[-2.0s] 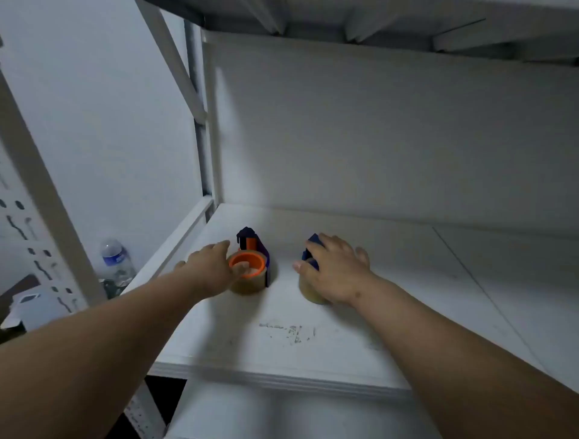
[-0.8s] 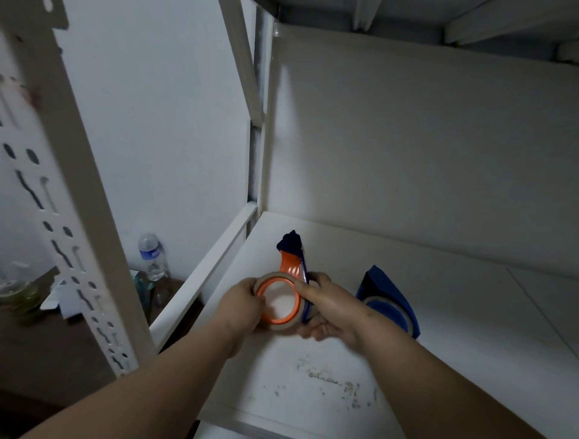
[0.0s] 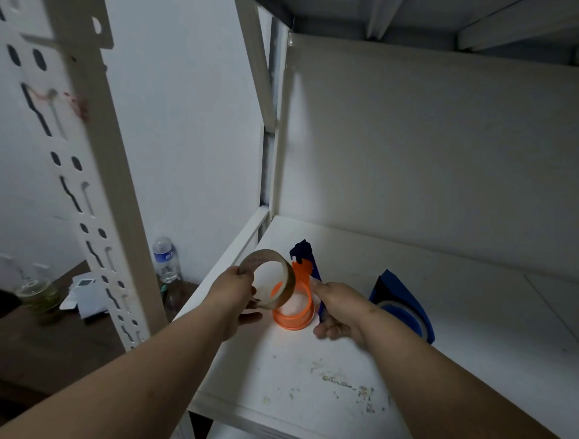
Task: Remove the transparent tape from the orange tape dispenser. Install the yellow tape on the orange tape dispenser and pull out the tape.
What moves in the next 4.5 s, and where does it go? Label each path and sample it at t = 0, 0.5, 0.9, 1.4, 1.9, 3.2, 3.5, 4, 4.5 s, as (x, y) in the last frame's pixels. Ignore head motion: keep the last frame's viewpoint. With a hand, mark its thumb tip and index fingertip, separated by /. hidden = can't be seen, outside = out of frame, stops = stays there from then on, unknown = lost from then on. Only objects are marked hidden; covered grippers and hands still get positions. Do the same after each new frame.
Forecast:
orange tape dispenser: (302, 285) (301, 275) (326, 265) (324, 255) (355, 267) outside outside outside outside
brownish transparent tape roll: (267, 279) (271, 280) (269, 290) (290, 291) (272, 276) stops
left hand: (249, 276)/(256, 276) (254, 265)/(260, 272) (253, 264)/(257, 281) (280, 252)/(283, 267) (339, 267)/(345, 274) outside outside outside outside
right hand: (311, 277)/(313, 294) (311, 281)/(311, 292) (345, 276)/(337, 291) (348, 271)/(339, 277) (379, 295)/(367, 292) outside outside outside outside

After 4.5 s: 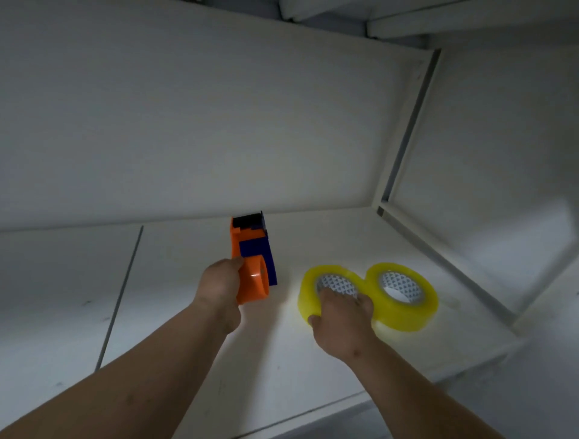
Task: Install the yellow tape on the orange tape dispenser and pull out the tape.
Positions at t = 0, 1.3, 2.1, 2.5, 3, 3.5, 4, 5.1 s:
orange tape dispenser: (252, 256) (134, 246) (57, 266) (74, 255) outside outside outside outside
yellow tape roll: (331, 291) (206, 263) (153, 290) (137, 309) outside outside outside outside
left hand: (240, 260)/(243, 257) (129, 245)/(159, 247) (34, 263)/(95, 262) (49, 290)/(116, 286) outside unknown
right hand: (310, 310)/(318, 284) (190, 319)/(173, 277) (119, 356)/(93, 331) (106, 389)/(93, 347) outside outside outside outside

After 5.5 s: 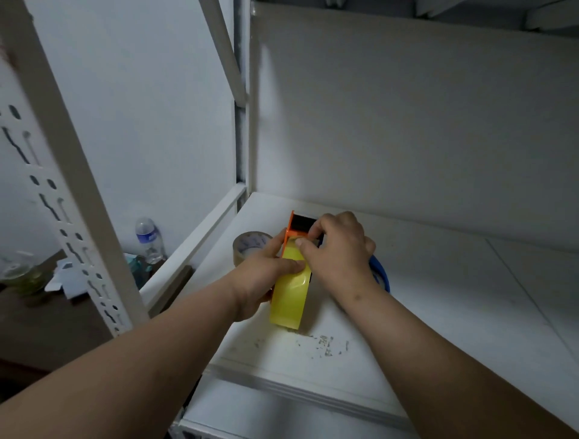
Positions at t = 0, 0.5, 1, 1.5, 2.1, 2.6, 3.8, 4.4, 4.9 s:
left hand: (304, 264)/(304, 229) (311, 252)/(310, 232) (302, 241)/(306, 222) (300, 243)/(301, 221) (297, 242)/(295, 221) (298, 241)/(300, 225) (312, 233)/(308, 235) (315, 235)/(297, 241) (319, 237)/(298, 241)
right hand: (300, 238)/(309, 238) (305, 229)/(314, 240) (309, 219)/(314, 230) (311, 218)/(315, 228) (310, 218)/(318, 226) (306, 210)/(313, 217) (308, 213)/(306, 216) (315, 214)/(313, 215) (319, 220)/(321, 224)

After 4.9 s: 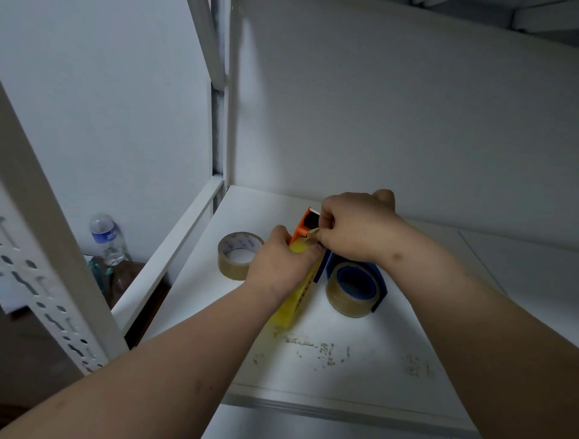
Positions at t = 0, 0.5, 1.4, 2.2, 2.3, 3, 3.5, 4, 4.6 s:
orange tape dispenser: (305, 230) (303, 232) (301, 232) (317, 235) (315, 235) (315, 242) (311, 248) stops
left hand: (321, 241)/(297, 246) (305, 238)/(295, 251) (295, 240)/(297, 247) (309, 256)/(303, 247) (311, 268)/(303, 252) (307, 262)/(301, 252) (304, 261)/(293, 257) (297, 265)/(290, 257) (301, 265)/(294, 253)
right hand: (322, 224)/(324, 228) (319, 222)/(326, 231) (311, 207)/(314, 214) (332, 188)/(339, 193) (329, 183)/(339, 190) (338, 163)/(351, 173) (345, 161)/(358, 171) (347, 191)/(352, 202) (326, 226)/(327, 237)

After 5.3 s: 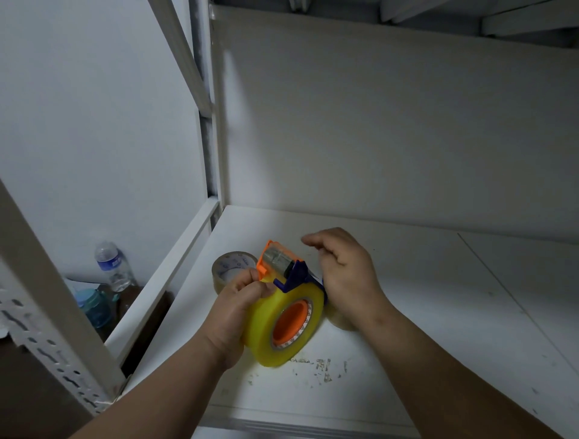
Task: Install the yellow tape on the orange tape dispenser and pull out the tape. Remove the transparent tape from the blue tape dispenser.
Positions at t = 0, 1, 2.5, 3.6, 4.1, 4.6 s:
orange tape dispenser: (285, 273) (292, 269) (288, 266) (265, 258) (271, 257) (275, 260)
blue tape dispenser: (345, 280) (345, 280) (345, 280) (345, 280) (333, 270) (354, 276)
brownish transparent tape roll: (338, 317) (338, 317) (338, 317) (338, 317) (341, 302) (347, 303)
yellow tape roll: (284, 321) (283, 316) (287, 318) (262, 294) (271, 294) (257, 289)
left hand: (276, 292)/(278, 279) (276, 285)/(277, 279) (275, 286)/(266, 285) (244, 277)/(245, 268) (269, 274)/(271, 253) (335, 294)/(318, 270)
right hand: (322, 250)/(301, 239) (298, 297)/(290, 262) (291, 295)/(312, 286) (286, 276)/(288, 271) (357, 279)/(364, 264) (378, 290)/(376, 285)

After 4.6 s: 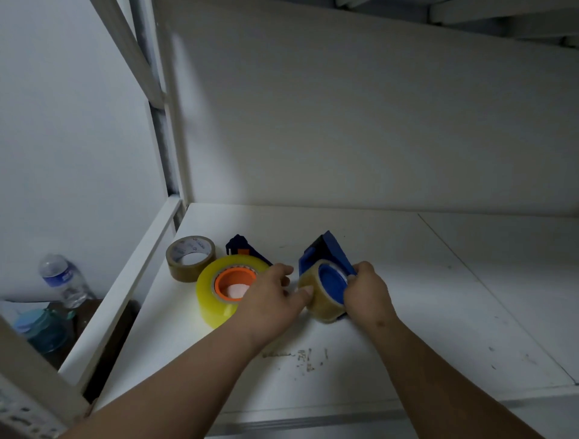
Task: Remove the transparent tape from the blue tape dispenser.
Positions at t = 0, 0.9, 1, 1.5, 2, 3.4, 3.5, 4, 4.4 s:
blue tape dispenser: (329, 264) (347, 259) (349, 256) (349, 240) (333, 262) (291, 246) (288, 245) (284, 235) (298, 230)
brownish transparent tape roll: (324, 291) (322, 289) (322, 286) (301, 276) (303, 307) (336, 275) (339, 270) (341, 257) (333, 251)
left hand: (312, 284)/(292, 262) (311, 283)/(309, 259) (310, 281)/(305, 254) (289, 251)/(301, 253) (282, 269)/(300, 283) (268, 247)/(268, 241) (267, 247)/(265, 241) (261, 243)/(259, 234) (272, 242)/(271, 232)
right hand: (352, 275)/(349, 271) (360, 247)/(344, 239) (358, 246)/(344, 236) (363, 234)/(350, 226) (356, 254)/(363, 242) (340, 280)/(331, 273) (341, 284)/(333, 264) (351, 273)/(340, 253) (331, 250)/(321, 243)

